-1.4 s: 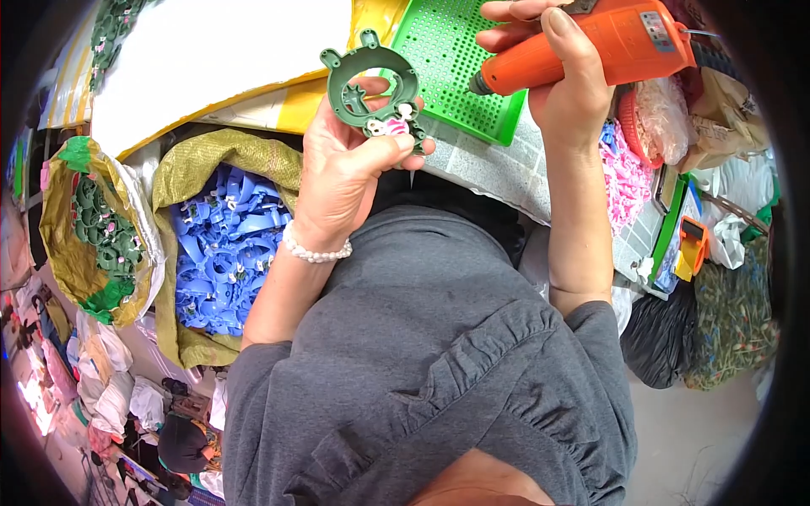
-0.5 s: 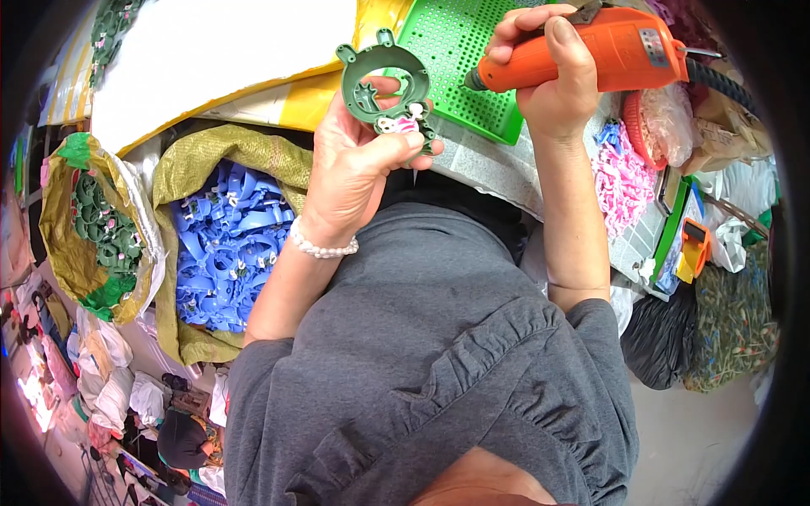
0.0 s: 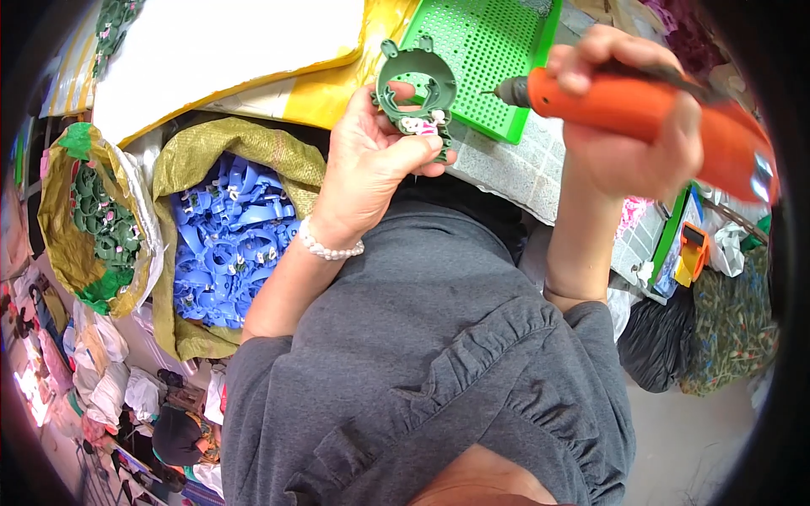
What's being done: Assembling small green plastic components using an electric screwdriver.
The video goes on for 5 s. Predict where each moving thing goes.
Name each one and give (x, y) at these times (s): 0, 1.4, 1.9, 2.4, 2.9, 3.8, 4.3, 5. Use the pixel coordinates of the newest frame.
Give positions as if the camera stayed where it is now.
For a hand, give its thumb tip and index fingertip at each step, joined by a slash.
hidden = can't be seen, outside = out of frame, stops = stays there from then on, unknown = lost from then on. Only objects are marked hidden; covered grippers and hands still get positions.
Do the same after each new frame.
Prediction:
orange electric screwdriver: (645, 116) (641, 192) (632, 148) (623, 147) (619, 138) (610, 143) (651, 140) (602, 90)
green ring-shaped plastic toy shell: (416, 89) (383, 71) (75, 177) hidden hidden hidden hidden hidden
green ring-shaped plastic toy shell: hidden hidden hidden (78, 68) (106, 22) (117, 40) (271, 44) (376, 97)
left hand: (436, 136)/(413, 93) (412, 119)/(383, 69) (95, 184)/(72, 186) (100, 164)/(76, 166) (129, 13)/(102, 40) (127, 60)/(122, 52) (278, 93)/(282, 49) (384, 148)/(397, 88)
right hand: (700, 137)/(632, 45) (705, 274)/(674, 93) (661, 163)/(615, 75) (633, 154)/(583, 76) (612, 143)/(579, 84) (605, 145)/(572, 90) (647, 144)/(597, 65) (584, 80)/(524, 42)

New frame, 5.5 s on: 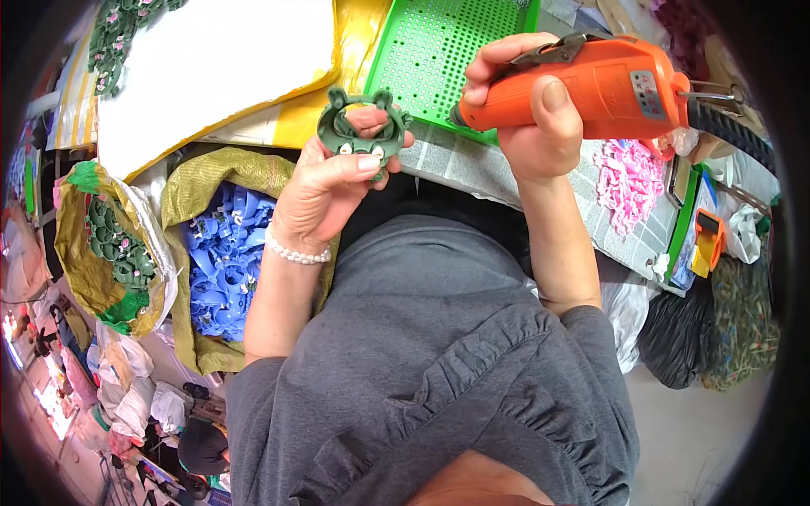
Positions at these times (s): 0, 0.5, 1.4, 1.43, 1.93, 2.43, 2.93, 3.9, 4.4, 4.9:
orange electric screwdriver: (578, 92) (576, 92) (622, 129) (627, 134) (582, 229) (578, 211) (589, 228) (558, 53) (554, 56) (556, 60)
green ring-shaped plastic toy shell: (362, 130) (365, 125) (378, 138) (381, 137) (395, 136) (395, 140) (400, 140) (382, 141) stops
left hand: (373, 162)/(383, 111) (369, 146)/(386, 109) (408, 178)/(398, 123) (409, 176)/(399, 123) (429, 172)/(414, 137) (435, 175)/(413, 140) (435, 175)/(418, 144) (415, 175)/(402, 132) stops
right hand: (553, 87)/(493, 50) (555, 87)/(496, 53) (671, 161)/(567, 55) (683, 176)/(576, 57) (670, 359)/(553, 156) (661, 281)/(527, 112) (661, 295)/(541, 128) (517, 25)/(485, 12) (518, 28)/(485, 18) (529, 44)/(488, 23)

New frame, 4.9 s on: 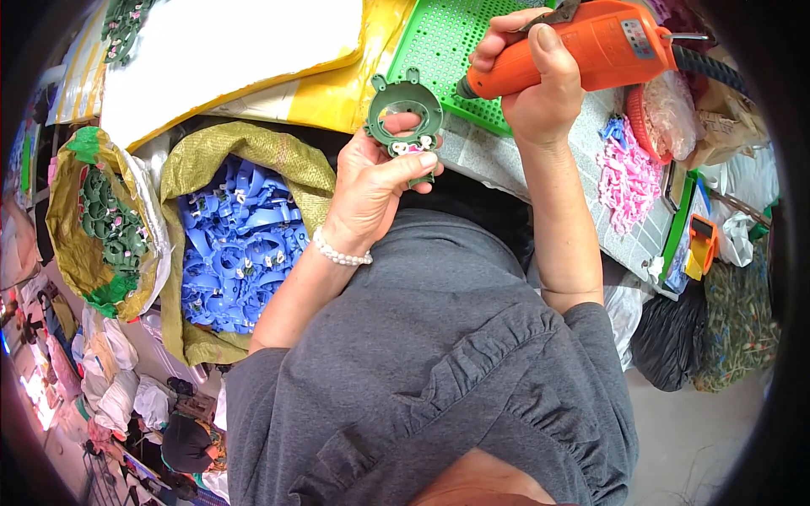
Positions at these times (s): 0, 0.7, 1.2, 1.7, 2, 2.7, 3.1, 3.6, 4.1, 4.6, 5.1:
orange electric screwdriver: (572, 54) (645, 131) (605, 181) (582, 198) (586, 168) (616, 133) (599, 131) (606, 117) (618, 110) (615, 104) (626, 63)
green ring-shaped plastic toy shell: (405, 119) (420, 115) (423, 112) (421, 117) (422, 109) (132, 164) hidden hidden hidden hidden hidden
green ring-shaped plastic toy shell: hidden hidden hidden hidden hidden hidden (110, 61) (110, 61) (127, 43) (130, 52) (266, 71)
left hand: (432, 156)/(417, 120) (441, 151)/(427, 121) (447, 154)/(438, 126) (451, 151)/(440, 133) (447, 150)/(436, 123) (164, 168)/(131, 162) (88, 235)/(75, 261) (92, 100)/(81, 102) (124, 48)/(122, 44) (127, 53)/(122, 60) (251, 67)/(288, 66)
right hand: (549, 37)/(512, 17) (714, 179)/(608, 38) (682, 224)/(536, 68) (618, 231)/(504, 100) (654, 209)/(521, 77) (663, 157)/(566, 50) (632, 149)/(539, 56) (617, 131)/(546, 58) (621, 114)/(568, 57) (616, 108)/(563, 51) (620, 48)/(549, 9)

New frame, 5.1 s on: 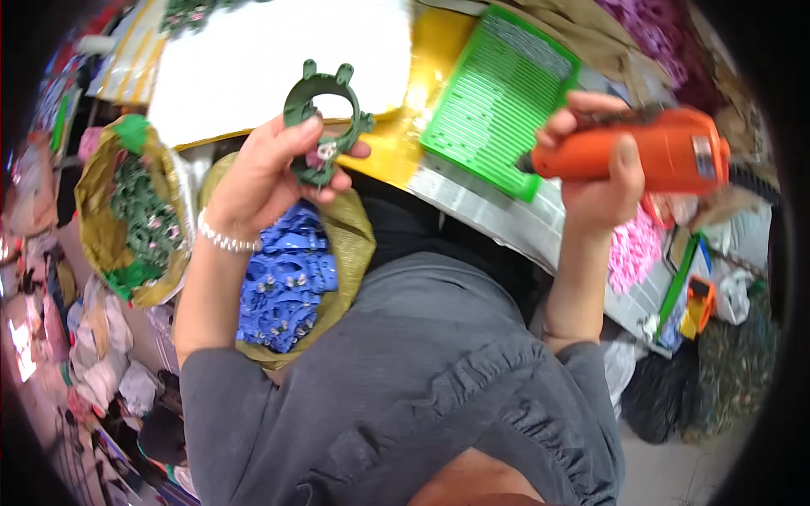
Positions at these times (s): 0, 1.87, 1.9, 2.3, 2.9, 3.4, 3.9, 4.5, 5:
orange electric screwdriver: (633, 152) (593, 112) (593, 112) (627, 145) (614, 239) (597, 248) (642, 213) (594, 129) (592, 126)
green ring-shaped plastic toy shell: (323, 120) (431, 173) (431, 173) (430, 165) (436, 167) (440, 170) (426, 165) (434, 168) (435, 169)
left hand: (311, 114)/(341, 116) (444, 214)/(446, 171) (444, 214)/(446, 172) (449, 206)/(445, 170) (455, 204)/(455, 171) (464, 209)/(464, 180) (452, 201)/(442, 161) (457, 208)/(449, 167) (456, 208)/(449, 169)
right hand: (629, 141)/(575, 93) (575, 91)/(543, 78) (574, 91)/(544, 77) (646, 140)/(578, 83) (666, 297)/(579, 162) (620, 281)/(540, 175) (682, 240)/(605, 135) (583, 116)/(548, 87) (581, 111)/(546, 87)

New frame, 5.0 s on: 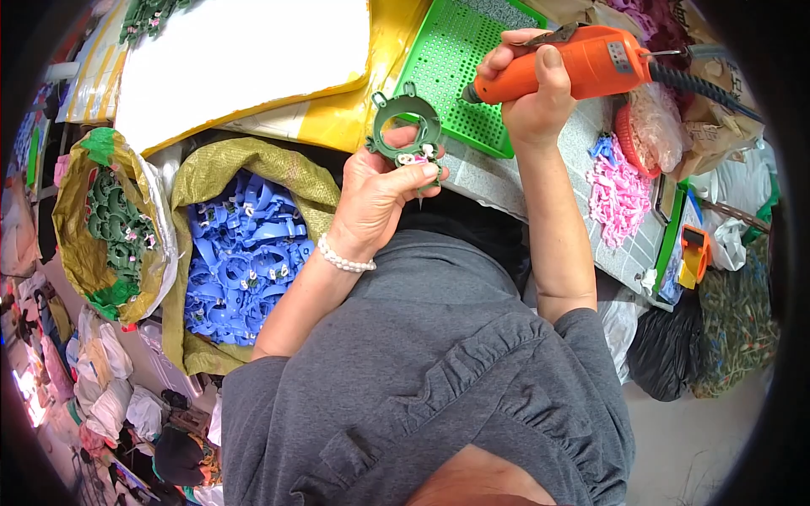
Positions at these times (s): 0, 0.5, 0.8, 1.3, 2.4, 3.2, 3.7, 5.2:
orange electric screwdriver: (563, 68) (570, 68) (619, 105) (604, 178) (632, 171) (606, 135) (609, 140) (603, 104)
green ring-shaped plastic toy shell: (406, 130) (412, 130) (416, 127) (428, 123) (356, 101) (86, 238) hidden hidden
left hand: (432, 165)/(421, 130) (436, 165)/(427, 131) (437, 164)/(427, 127) (454, 158)/(449, 138) (388, 143)/(358, 101) (86, 226)/(87, 229) (101, 246)/(105, 247) (46, 154)/(43, 153)
right hand: (550, 53)/(512, 36) (553, 51)/(515, 36) (665, 121)/(580, 41) (681, 234)/(565, 88) (680, 203)/(606, 96) (640, 153)/(564, 74) (626, 154)/(553, 81) (599, 108)/(546, 57)

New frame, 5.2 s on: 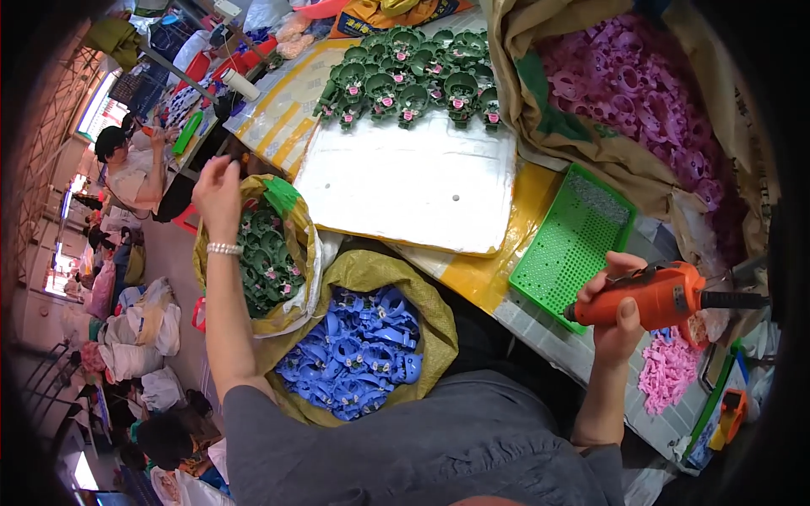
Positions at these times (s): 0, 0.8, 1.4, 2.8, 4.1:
orange electric screwdriver: (639, 299) (645, 305) (660, 275) (623, 257) (622, 333)
green ring-shaped plastic toy shell: (347, 110) (347, 94) (394, 140) (498, 271) (518, 281)
left hand: (232, 164)/(229, 159) (364, 91)/(360, 98) (385, 141)/(396, 146) (505, 295)/(513, 271) (527, 317)/(524, 285)
right hand: (630, 304)/(614, 261) (630, 309)/(617, 279) (636, 266)/(626, 241) (620, 256)/(587, 237) (671, 395)/(600, 285)

